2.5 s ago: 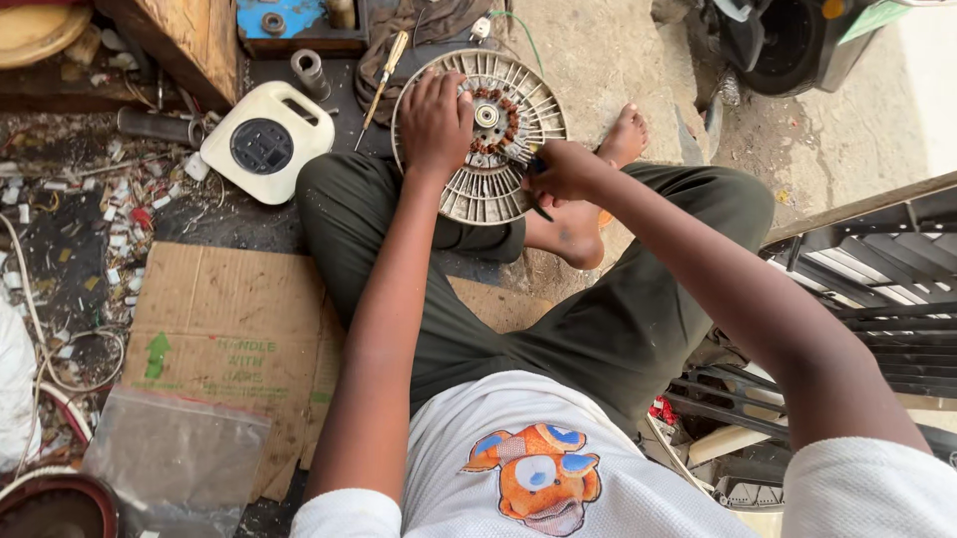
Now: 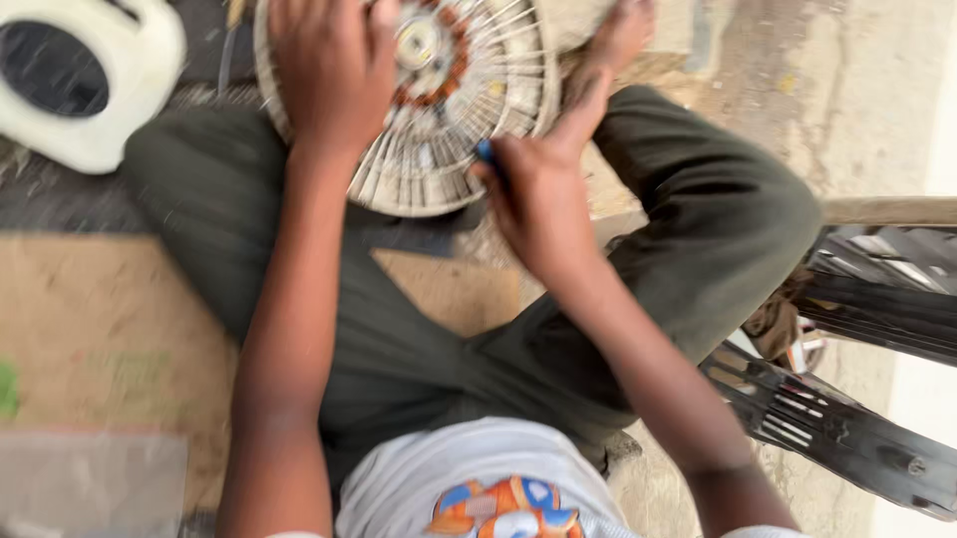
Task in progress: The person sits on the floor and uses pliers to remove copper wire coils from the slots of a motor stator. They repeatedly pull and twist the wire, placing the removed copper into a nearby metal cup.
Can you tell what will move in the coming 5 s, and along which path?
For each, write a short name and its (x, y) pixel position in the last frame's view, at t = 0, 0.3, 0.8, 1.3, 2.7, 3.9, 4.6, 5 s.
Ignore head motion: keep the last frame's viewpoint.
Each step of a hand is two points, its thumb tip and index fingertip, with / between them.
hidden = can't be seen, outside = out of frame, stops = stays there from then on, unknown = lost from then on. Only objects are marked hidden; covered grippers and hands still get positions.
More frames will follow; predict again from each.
round white fan housing with copper-wound stator: (408, 67) (416, 76) (413, 64) (412, 69) (403, 68) (386, 56) (406, 31) (435, 65)
blue and black handled pliers: (481, 151) (489, 143) (489, 185) (481, 178) (505, 201) (515, 199) (523, 227) (504, 216)
left hand: (388, 10)/outside (399, 37)/outside (406, 38)/outside (406, 40)/outside (424, 57)/(387, 28) (408, 36)/(384, 15) (439, 37)/(407, 12) (426, 53)/(403, 18)
right hand: (485, 168)/(497, 159) (488, 157)/(504, 152) (481, 187)/(494, 191) (472, 171)/(486, 175) (492, 218)/(499, 228) (544, 152)/(510, 162) (564, 182)/(540, 207) (534, 190)/(550, 188)

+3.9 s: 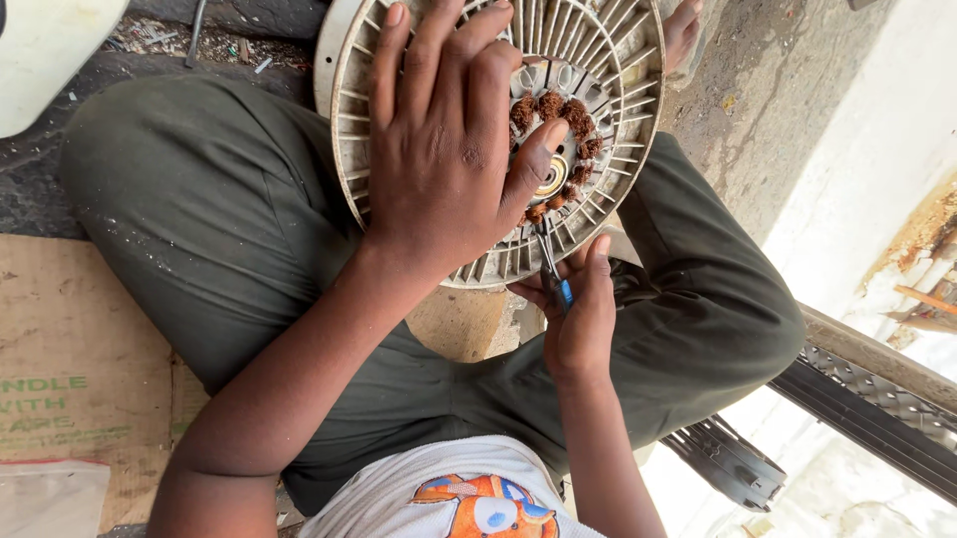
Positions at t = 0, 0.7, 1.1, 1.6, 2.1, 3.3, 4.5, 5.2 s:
round white fan housing with copper-wound stator: (501, 127) (529, 93) (540, 134) (537, 134) (542, 144) (532, 139) (544, 144) (543, 124)
blue and black handled pliers: (555, 275) (544, 293) (537, 288) (569, 281) (549, 284) (538, 284) (563, 272) (564, 254)
left hand: (548, 123)/(510, 65) (577, 128)/(530, 57) (539, 124)/(515, 55) (532, 120)/(511, 54) (530, 128)/(514, 64) (536, 129)/(522, 68) (540, 125)/(529, 45) (544, 110)/(519, 33)
right hand: (607, 244)/(551, 223) (602, 263)/(558, 265) (586, 282)/(576, 252) (565, 300)/(585, 272) (546, 298)/(561, 297) (589, 246)/(543, 266) (529, 289)/(616, 252) (558, 271)/(566, 267)

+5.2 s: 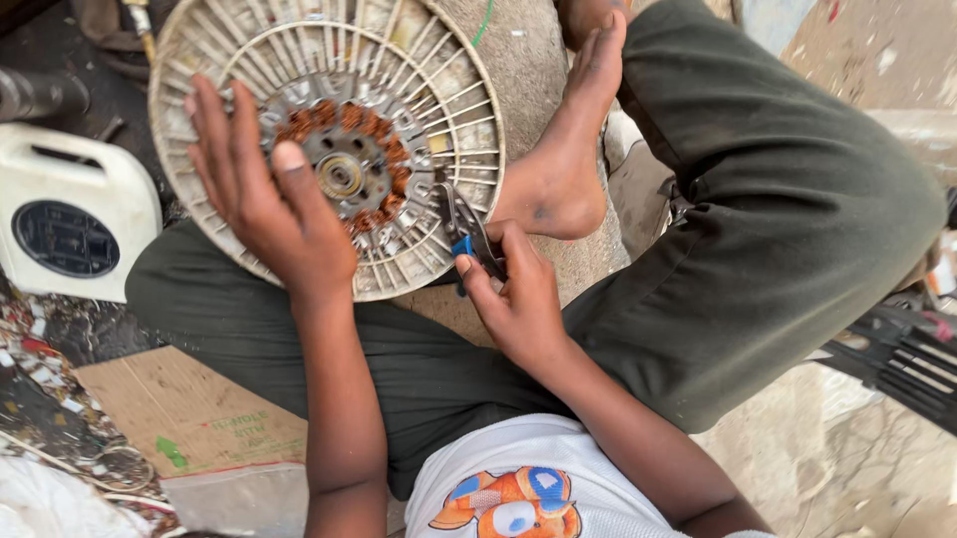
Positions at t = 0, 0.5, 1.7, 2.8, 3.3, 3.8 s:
round white fan housing with copper-wound stator: (329, 142) (330, 106) (346, 75) (290, 77) stops
blue and black handled pliers: (467, 239) (481, 239) (476, 312) (465, 212) (437, 181) (443, 193)
left hand: (283, 147)/(242, 88) (275, 136)/(232, 67) (248, 33)/outside (216, 61)/outside (212, 57)/(187, 3) (225, 54)/outside
right hand: (459, 261)/(480, 250) (449, 277)/(479, 264) (444, 342)/(445, 305) (474, 225)/(502, 227) (435, 193)/(474, 186) (442, 183)/(465, 205)

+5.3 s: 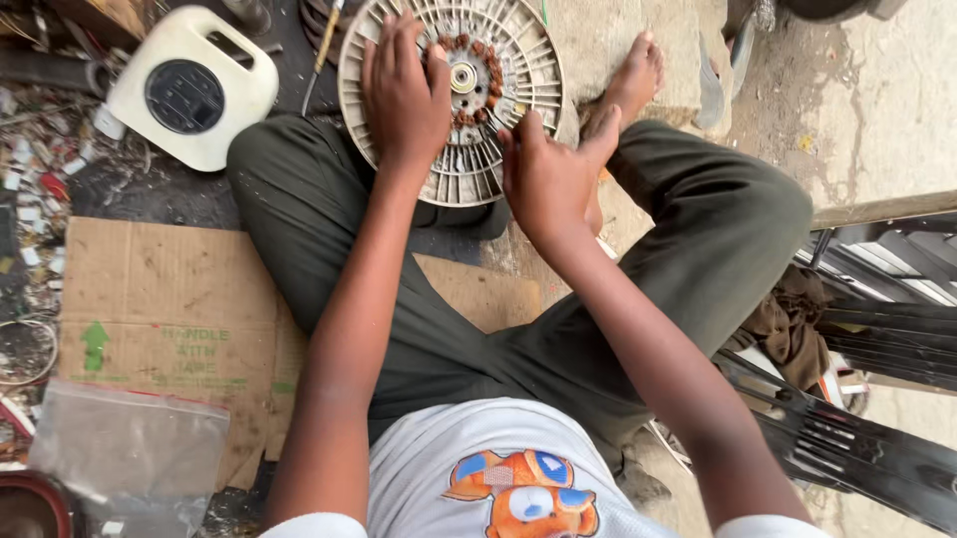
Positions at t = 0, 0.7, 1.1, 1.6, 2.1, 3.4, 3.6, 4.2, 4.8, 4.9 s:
round white fan housing with copper-wound stator: (452, 90) (450, 69) (435, 72) (424, 56) (443, 52) (460, 48) (456, 46) (441, 64) stops
blue and black handled pliers: (504, 134) (523, 130) (524, 138) (519, 145) (543, 123) (534, 126) (527, 130) (525, 131) (512, 157) (516, 157)
left hand: (429, 38)/(415, 12) (433, 31)/(418, 4) (438, 48)/(419, 24) (429, 44)/(411, 19) (484, 94)/(447, 37) (472, 86)/(457, 45) (462, 79)/(451, 49) (451, 72)/(436, 45) (459, 68)/(443, 43) (461, 73)/(442, 47)
right hand: (507, 129)/(528, 135) (507, 131)/(507, 126) (515, 148)/(535, 151) (509, 161)/(515, 142) (546, 133)/(542, 120) (550, 140)/(533, 114) (544, 144)/(527, 119) (538, 133)/(532, 120) (509, 152)/(512, 138) (504, 155)/(509, 141)

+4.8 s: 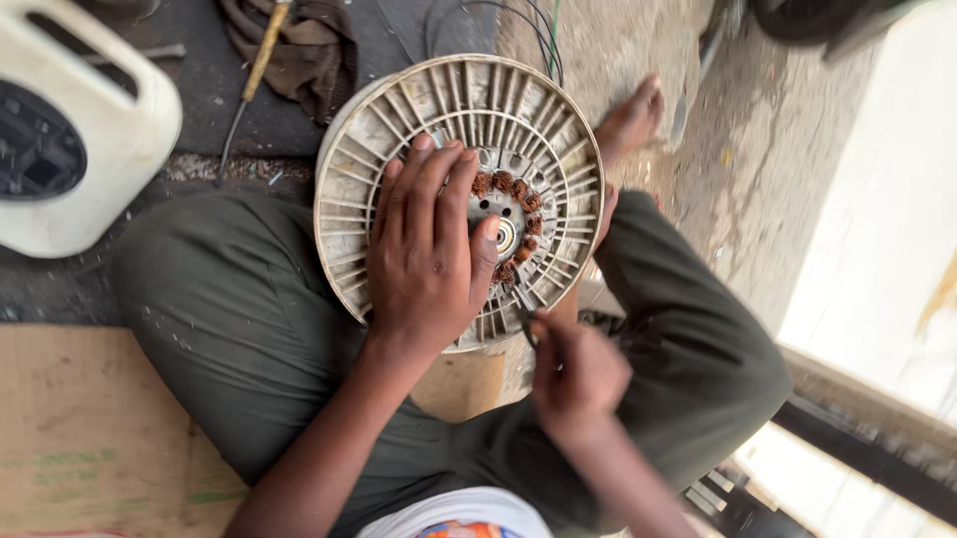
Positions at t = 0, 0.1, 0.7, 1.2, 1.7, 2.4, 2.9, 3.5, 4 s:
blue and black handled pliers: (531, 320) (531, 309) (554, 302) (556, 279) (555, 268) (545, 268) (554, 273) (542, 279) (566, 231)
left hand: (490, 211)/(464, 151) (489, 213)/(460, 152) (486, 199)/(454, 144) (482, 201)/(449, 145) (490, 203)/(448, 143) (499, 202)/(449, 135) (512, 203)/(471, 140) (518, 209)/(467, 134) (509, 191)/(464, 132)
right hand: (525, 304)/(534, 294) (511, 294)/(524, 286) (565, 314)/(565, 290) (568, 291)/(567, 275) (564, 278)/(571, 268) (545, 268)/(549, 262) (549, 269)/(558, 266) (543, 271)/(547, 266) (569, 248)/(561, 237)

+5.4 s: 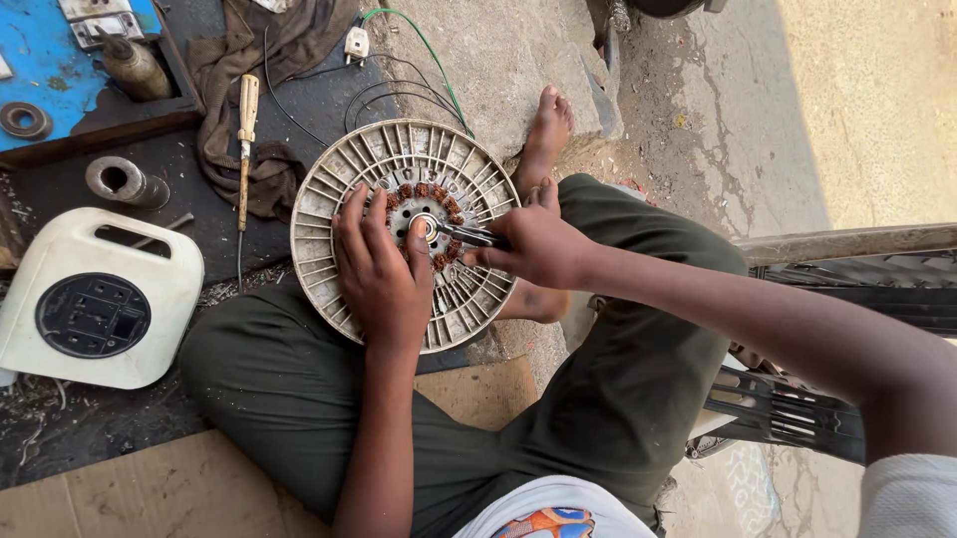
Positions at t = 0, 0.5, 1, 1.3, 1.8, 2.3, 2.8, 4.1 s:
round white fan housing with copper-wound stator: (407, 235) (401, 221) (431, 225) (445, 233) (449, 215) (438, 227) (438, 228) (437, 214)
blue and black handled pliers: (483, 238) (532, 214) (523, 244) (541, 253) (540, 257) (538, 260) (497, 231) (554, 221)
left hand: (418, 220)/(380, 194) (459, 233)/(382, 182) (430, 216)/(397, 164) (430, 211)/(395, 166) (448, 208)/(392, 152) (436, 202)/(381, 148) (435, 199)/(380, 149) (429, 187)/(385, 141)
right hand: (467, 265)/(497, 262) (534, 227)/(537, 213) (532, 261)/(535, 242) (546, 262)/(551, 249) (518, 254)/(511, 229) (540, 266)/(555, 257) (502, 253)/(507, 242) (558, 234)/(564, 216)

